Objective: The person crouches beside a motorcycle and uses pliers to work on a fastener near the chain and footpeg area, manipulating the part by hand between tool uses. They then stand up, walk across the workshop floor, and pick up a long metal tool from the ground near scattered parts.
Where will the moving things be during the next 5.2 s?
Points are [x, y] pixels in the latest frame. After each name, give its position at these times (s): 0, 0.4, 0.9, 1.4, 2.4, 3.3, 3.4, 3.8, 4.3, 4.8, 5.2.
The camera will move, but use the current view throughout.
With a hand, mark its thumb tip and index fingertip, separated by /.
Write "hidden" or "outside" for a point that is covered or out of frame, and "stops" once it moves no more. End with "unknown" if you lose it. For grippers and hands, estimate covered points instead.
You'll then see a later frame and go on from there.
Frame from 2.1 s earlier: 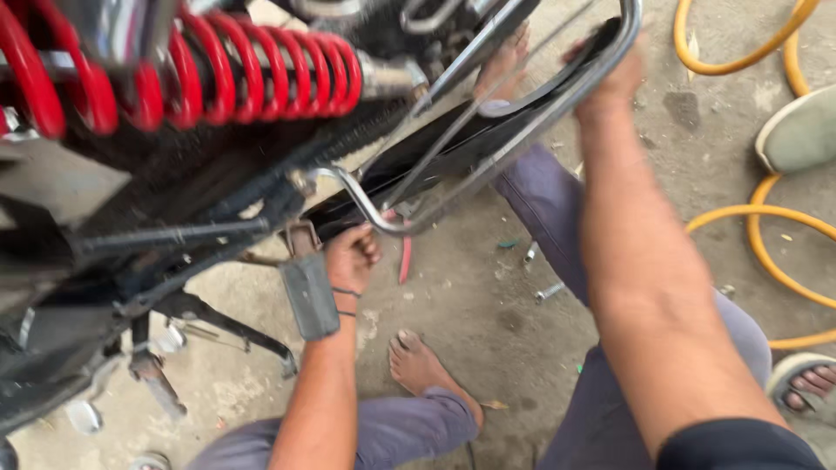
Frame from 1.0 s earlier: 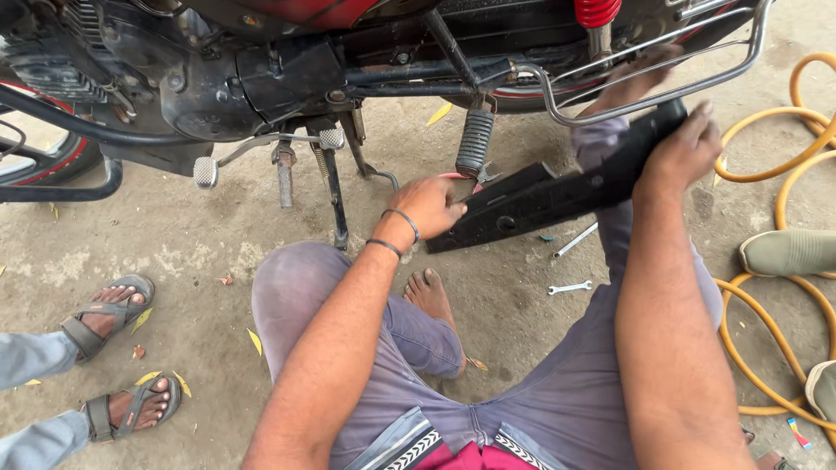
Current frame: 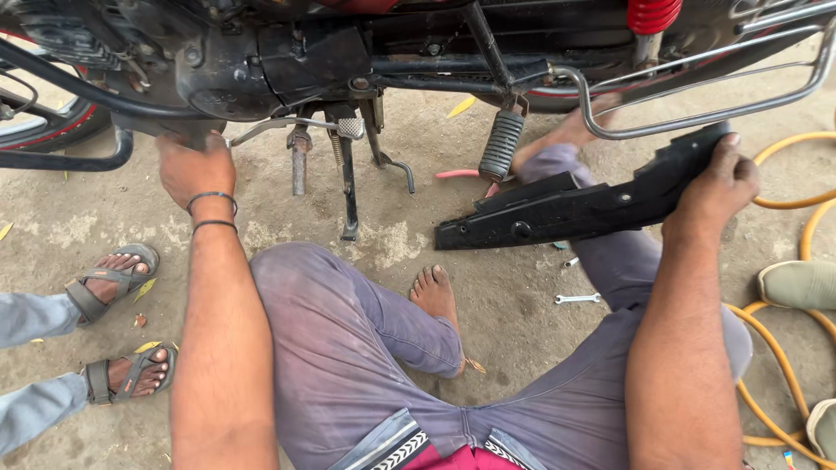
black chain guard cover: [594, 209] [592, 209] [582, 201] [591, 211] [580, 205] [436, 261] [427, 266] [433, 255] [436, 255] [426, 253] [436, 243]
long silver combination wrench: [572, 261] [572, 261] [572, 261] [572, 261] [572, 261] [572, 261] [572, 261] [572, 261] [572, 261] [572, 261] [597, 250]
left hand: [216, 136]/[184, 137] [243, 161]/[209, 152] [243, 167]/[197, 157] [249, 148]/[231, 155] [244, 161]/[210, 154] [326, 177]/[305, 172] [321, 189]/[299, 183] [383, 237]/[382, 227] [469, 250]/[474, 233] [455, 234]/[457, 212] [460, 223]/[466, 197]
right hand: [735, 137]/[712, 148] [737, 145]/[718, 155] [701, 132]/[697, 142] [709, 155]/[714, 164] [693, 142]/[696, 149] [471, 225]/[481, 222] [457, 255]/[468, 246] [474, 207]/[478, 213] [496, 221]/[503, 224] [559, 191]/[563, 198] [566, 252]/[580, 261]

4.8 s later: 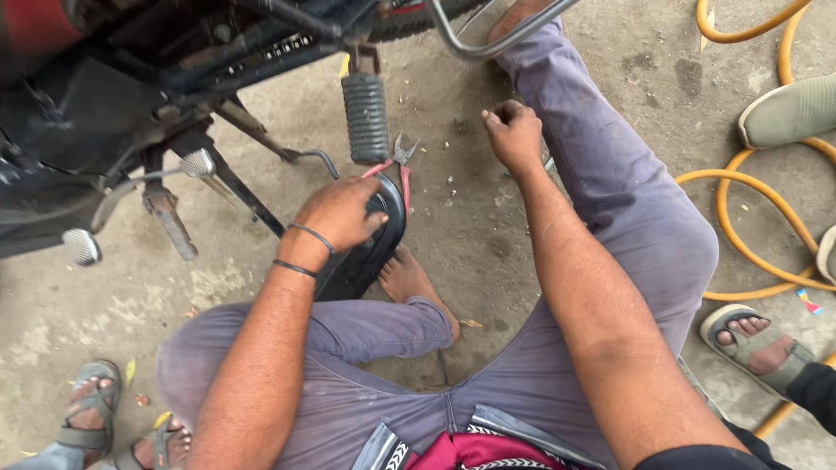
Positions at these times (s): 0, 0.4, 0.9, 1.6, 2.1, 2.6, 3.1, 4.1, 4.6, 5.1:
black chain guard cover: [359, 251] [357, 245] [331, 242] stops
long silver combination wrench: [549, 163] [552, 162] [545, 141] [264, 50] [244, 25] [133, 106] [241, 55] outside outside outside
left hand: [381, 219]/[375, 192] [373, 212]/[371, 179] [324, 170]/[305, 143] [246, 46]/[220, 43] [236, 31]/[217, 46] [240, 55]/[219, 43] [243, 48]/[220, 45] [265, 31]/outside [242, 29]/[241, 6] [236, 25]/[215, 26]
right hand: [485, 116]/[494, 121] [523, 172]/[542, 174] [529, 153]/[547, 154] [337, 46]/[357, 29] [309, 14]/outside [177, 76]/[174, 60] [300, 74]/[324, 62] outside outside outside

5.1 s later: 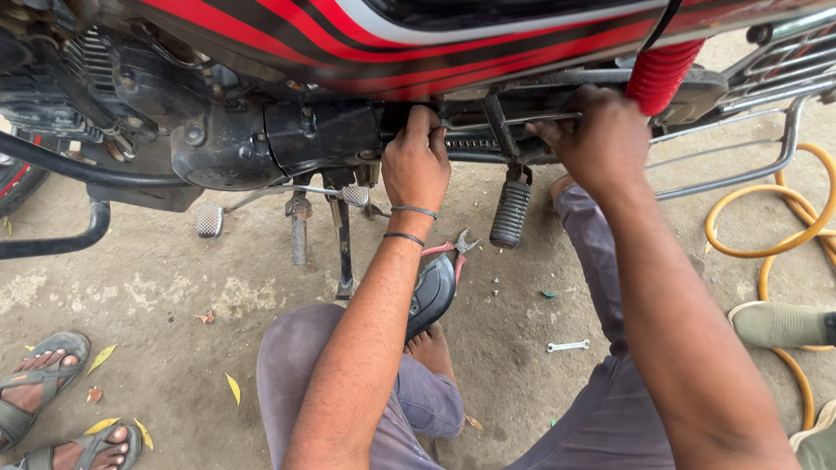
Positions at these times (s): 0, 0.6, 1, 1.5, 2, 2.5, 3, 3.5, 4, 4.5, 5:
long silver combination wrench: [512, 121] [493, 95] [497, 128] [476, 120] [492, 115] [540, 100] [538, 122] [812, 227] [718, 142] [717, 138] [621, 217]
left hand: [441, 127]/[431, 123] [444, 129]/[435, 123] [441, 124]/[433, 122] [440, 130]/[433, 129] [446, 129]/[437, 125] [439, 129]/[430, 130] [438, 133]/[428, 131] [445, 144]/[433, 135] [442, 145]/[434, 137] [445, 148]/[439, 135] [455, 160]/[451, 150]
right hand: [536, 126]/[568, 117] [587, 56]/[568, 78] [579, 113]/[572, 119] [604, 76]/[578, 93] [594, 75]/[578, 89] [566, 65]/[561, 67] [560, 98]/[535, 111] outside/[807, 238] [701, 153]/[689, 157] [698, 150]/[682, 154] [614, 190]/[610, 195]

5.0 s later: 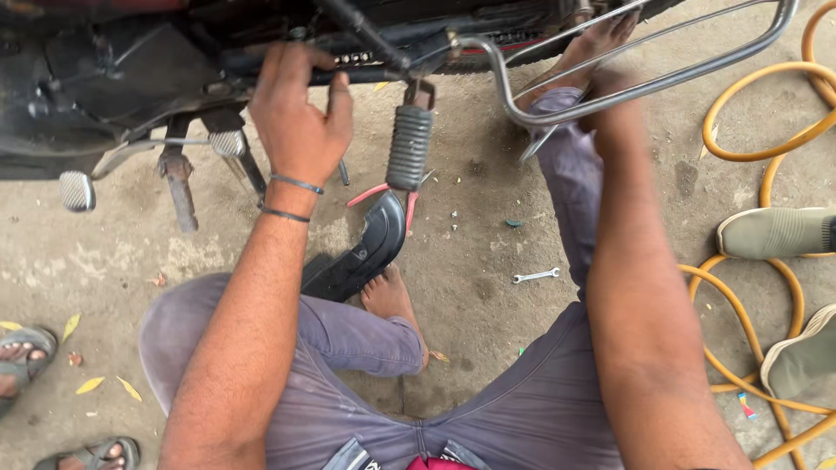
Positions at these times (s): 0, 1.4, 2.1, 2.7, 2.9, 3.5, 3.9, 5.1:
long silver combination wrench: [546, 134] [357, 278] stops
pliers with pink-red handles: [401, 195] [482, 196] [234, 177] [256, 117] [286, 107] [250, 111] [267, 119] [262, 122]
left hand: [338, 79]/[325, 66] [317, 51]/[301, 55] [318, 73]/[310, 98] [325, 76]/[336, 114] [357, 87]/[365, 111] [324, 69]/[357, 98] [344, 90]/[368, 105] [328, 94]/[362, 110]
right hand: [581, 90]/[577, 97] [494, 178]/[492, 179] [324, 255]/[313, 178] [333, 163]/[306, 163] [319, 186]/[347, 155] [313, 185]/[316, 208] [343, 194]/[374, 181] [305, 240]/[361, 195]

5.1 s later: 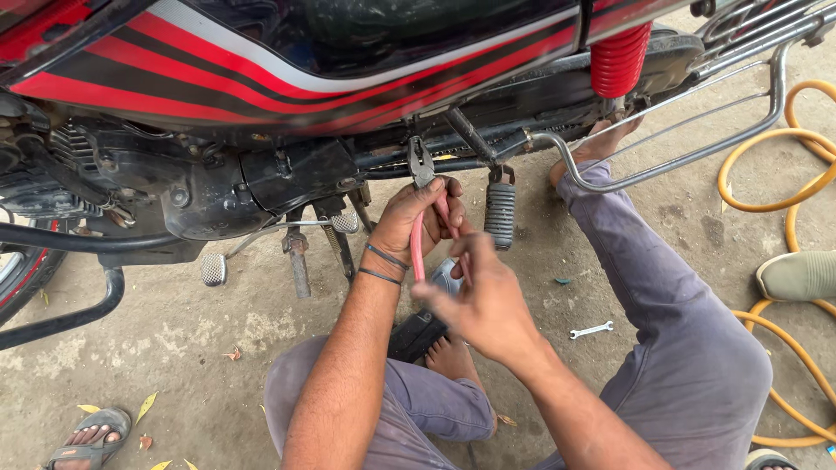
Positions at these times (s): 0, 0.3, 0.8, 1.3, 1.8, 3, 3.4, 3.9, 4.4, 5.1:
left hand: [435, 180]/[456, 190] [425, 174]/[462, 186] [444, 182]/[460, 198] [425, 169]/[453, 187] [430, 173]/[430, 196] [414, 168]/[431, 191] [426, 169]/[427, 192] [430, 168]/[431, 187] [425, 166]/[426, 188] [426, 170]/[423, 190]
right hand: [422, 294]/[460, 256] [472, 245]/[450, 266] [463, 281]/[434, 227] [427, 277]/[418, 237] [474, 265]/[423, 217] [419, 262]/[412, 243] [476, 258]/[428, 222] [476, 264]/[433, 227] [487, 254]/[442, 216] [481, 259]/[422, 218]

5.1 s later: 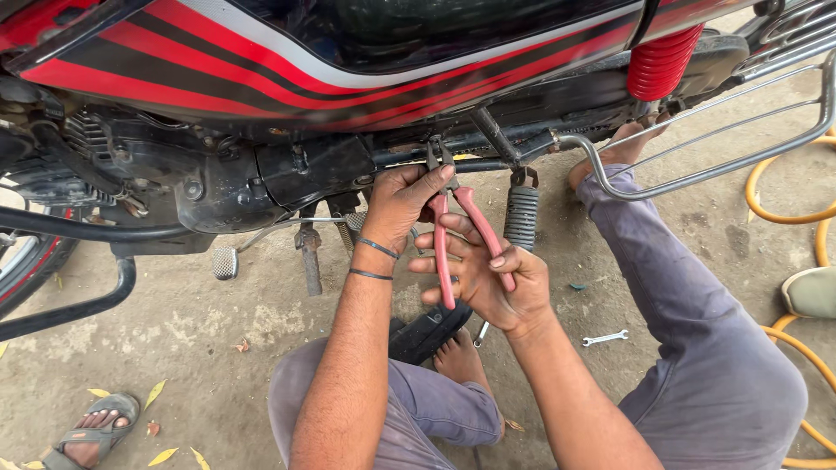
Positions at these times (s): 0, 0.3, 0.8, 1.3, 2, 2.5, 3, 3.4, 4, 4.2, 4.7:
pliers with pink-red handles: [451, 198] [450, 200] [443, 209] [449, 202] [448, 201] [450, 202] [449, 198] [465, 214] [447, 199] stops
left hand: [445, 169]/[441, 189] [450, 169]/[441, 193] [440, 178]/[441, 198] [439, 177]/[435, 193] [436, 176]/[437, 193] [441, 178]/[438, 192] [440, 180]/[440, 194] [432, 193]/[447, 194] [437, 179]/[443, 193] [427, 178]/[445, 191] [437, 174]/[448, 188]
right hand: [502, 266]/[440, 220] [503, 261]/[447, 214] [454, 280]/[429, 232] [502, 270]/[441, 219] [494, 266]/[439, 217] [497, 267]/[441, 216] [459, 263]/[430, 240] [463, 280]/[441, 232] [463, 268]/[449, 259] [426, 271]/[421, 253] [438, 272]/[437, 258]

